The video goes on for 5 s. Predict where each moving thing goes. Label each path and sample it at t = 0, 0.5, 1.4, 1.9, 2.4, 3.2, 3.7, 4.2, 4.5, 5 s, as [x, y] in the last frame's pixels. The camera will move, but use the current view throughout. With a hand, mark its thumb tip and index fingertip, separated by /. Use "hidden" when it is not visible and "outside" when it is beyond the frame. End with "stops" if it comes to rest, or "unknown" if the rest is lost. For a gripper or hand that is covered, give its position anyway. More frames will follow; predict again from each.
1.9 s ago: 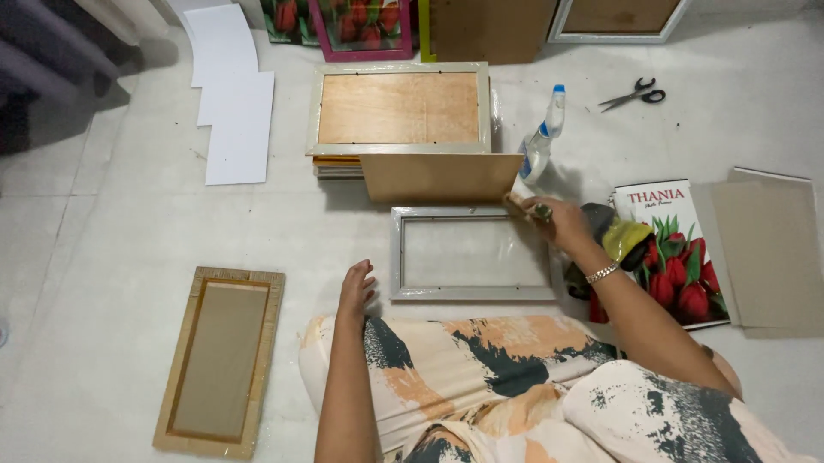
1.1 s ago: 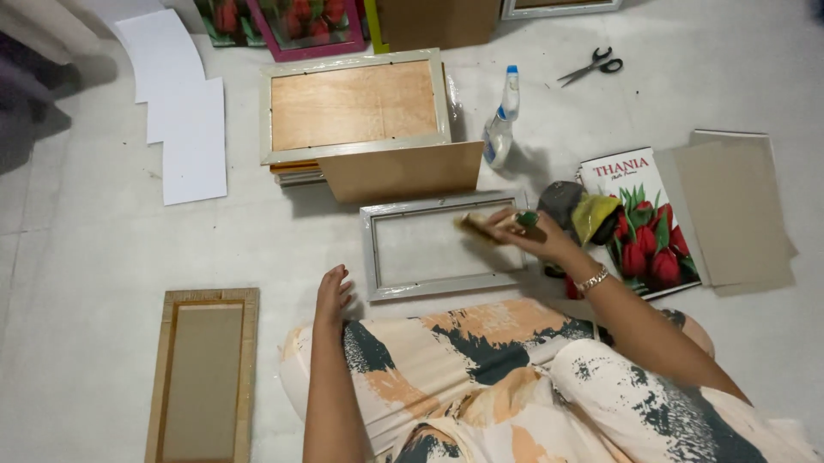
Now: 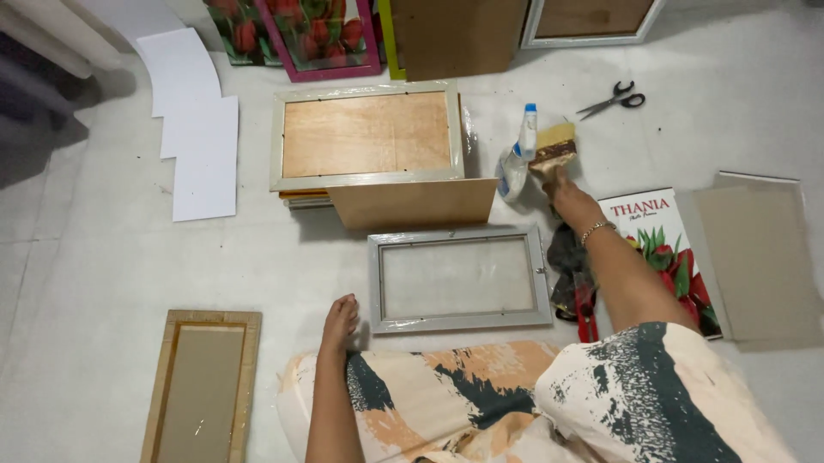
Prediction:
clear spray bottle with blue nozzle: [518, 159] [511, 162] [545, 302] [492, 317] [512, 273] [516, 169] [514, 176] stops
yellow and black cloth: [566, 255] [566, 255] [566, 255] [566, 255] [566, 255] [566, 255] [588, 251] [620, 273] [756, 279] [454, 344]
left hand: [352, 297]/[352, 295] [361, 296]/[356, 295] [363, 297]/[359, 295] [364, 300]/[359, 296] [366, 304]/[349, 300] [377, 317]/[347, 296] [375, 317]/[345, 297] [374, 316]/[345, 296] [371, 313]/[348, 297] [448, 314]/[442, 308]
right hand: [561, 193]/[554, 175] [496, 153]/[526, 123] [512, 282]/[526, 272] [459, 300]/[472, 293] [491, 238]/[521, 214] [540, 185]/[556, 155] [602, 263]/[613, 260] [646, 247]/[655, 260] [737, 254]/[760, 258] [476, 318]/[484, 313]

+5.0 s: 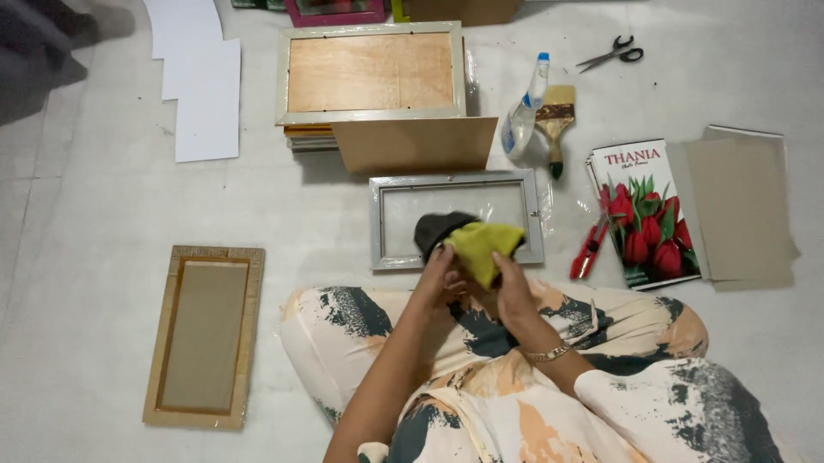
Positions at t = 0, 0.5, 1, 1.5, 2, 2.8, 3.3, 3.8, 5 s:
yellow and black cloth: [471, 242] [455, 278] [449, 262] [432, 260] [468, 246] [516, 247] [393, 247] [506, 220] [475, 209]
left hand: [457, 242]/[447, 245] [489, 279]/[456, 269] [454, 263]/[459, 248] [428, 246]/[424, 247] [373, 269]/[362, 264] [379, 266]/[366, 262] [379, 262]/[367, 261] [377, 256]/[368, 261] [373, 250]/[369, 258]
right hand: [484, 242]/[489, 244] [487, 264]/[493, 241] [470, 271]/[478, 254] [449, 287]/[437, 241] [481, 263]/[457, 241] [529, 244]/[508, 236] [401, 253]/[386, 244] [514, 221]/[501, 205] [457, 220]/[468, 200]

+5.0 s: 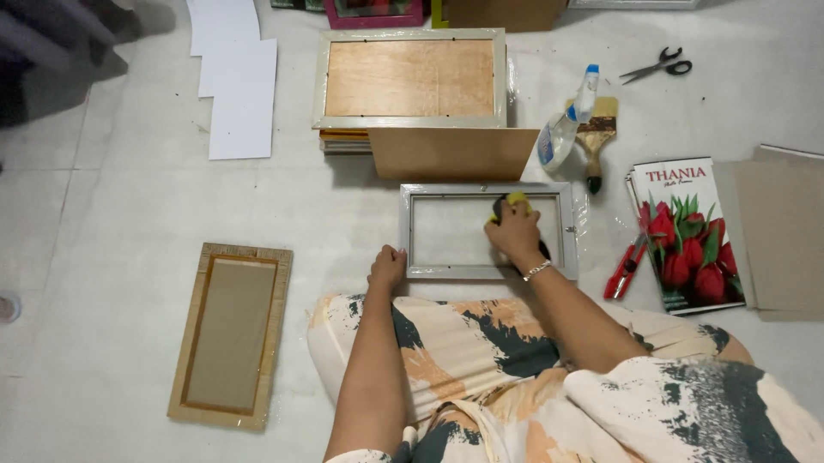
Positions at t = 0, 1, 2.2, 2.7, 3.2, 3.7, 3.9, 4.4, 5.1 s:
yellow and black cloth: [512, 216] [544, 215] [505, 215] [458, 219] [537, 224] [498, 238] [523, 222] [535, 169] [535, 169]
left hand: [403, 250]/[398, 258] [404, 252]/[399, 258] [405, 252]/[401, 258] [404, 252]/[400, 258] [403, 250]/[399, 256] [408, 255]/[394, 246] [430, 244]/[423, 239] [497, 229]/[482, 234] [498, 254]/[491, 254]
right hand: [491, 225]/[503, 205] [528, 227]/[534, 205] [489, 229]/[495, 209] [446, 235]/[437, 213] [521, 234]/[528, 213] [491, 251]/[477, 229] [516, 235]/[509, 211] [552, 188]/[558, 161] [610, 151]/[603, 130]

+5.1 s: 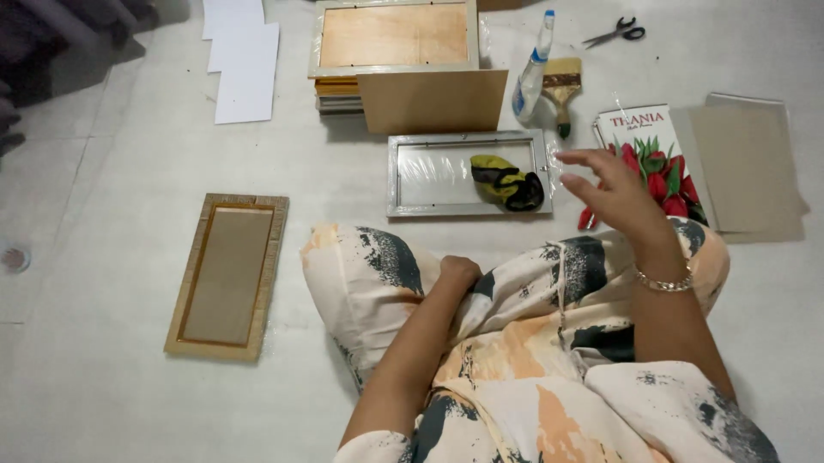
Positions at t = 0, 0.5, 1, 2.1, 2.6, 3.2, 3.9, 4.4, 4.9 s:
yellow and black cloth: [506, 184] [505, 222] [499, 242] [501, 231] [422, 228] [487, 229] [506, 243] [407, 248] [521, 252]
left hand: [475, 273]/[469, 272] [485, 302]/[473, 295] [526, 245]/[510, 233] [506, 237]/[509, 220] [432, 225]/[419, 210] [488, 237]/[490, 218] [509, 253]/[520, 242] [425, 238]/[414, 226] [519, 256]/[528, 255]
right hand: [563, 178]/[559, 157] [528, 224]/[528, 212] [543, 239]/[544, 233] [555, 238]/[555, 238] stops

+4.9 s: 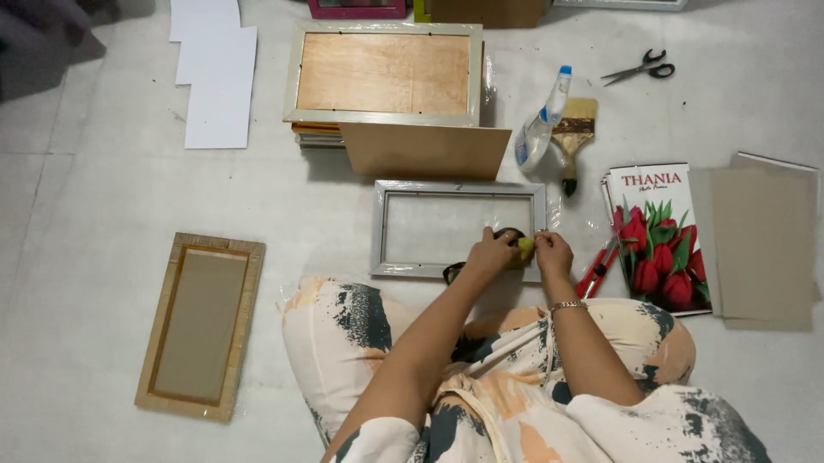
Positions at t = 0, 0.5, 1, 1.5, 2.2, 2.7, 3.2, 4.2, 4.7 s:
yellow and black cloth: [506, 250] [391, 251] [476, 250] [448, 246] [503, 250] [406, 239] [505, 243] [507, 234] [416, 229]
left hand: [503, 254]/[513, 253] [395, 251]/[401, 251] [481, 254]/[484, 251] [454, 251]/[457, 251] [500, 255]/[508, 249] [413, 244]/[413, 234] [502, 251]/[512, 243] [504, 243]/[516, 232] [414, 235]/[423, 223]

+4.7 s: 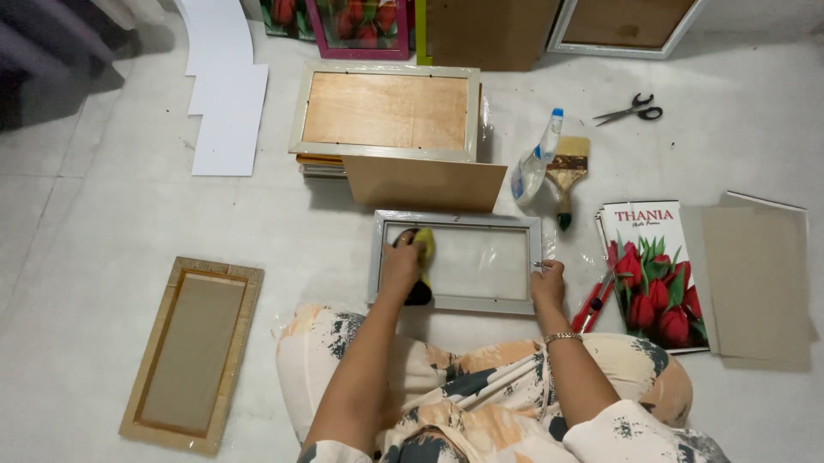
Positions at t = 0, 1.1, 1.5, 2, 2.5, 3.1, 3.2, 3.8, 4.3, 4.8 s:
yellow and black cloth: [416, 258] [408, 253] [408, 238] [492, 249] [467, 253] [468, 255] [496, 265] [399, 264] [494, 271] [405, 268]
left hand: [414, 265]/[423, 253] [408, 251]/[414, 241] [418, 241]/[418, 226] [501, 254]/[499, 248] [465, 264]/[473, 253] [468, 264]/[475, 256] [493, 270]/[500, 265] [396, 270]/[407, 261] [491, 278]/[499, 275] [408, 266]/[409, 266]

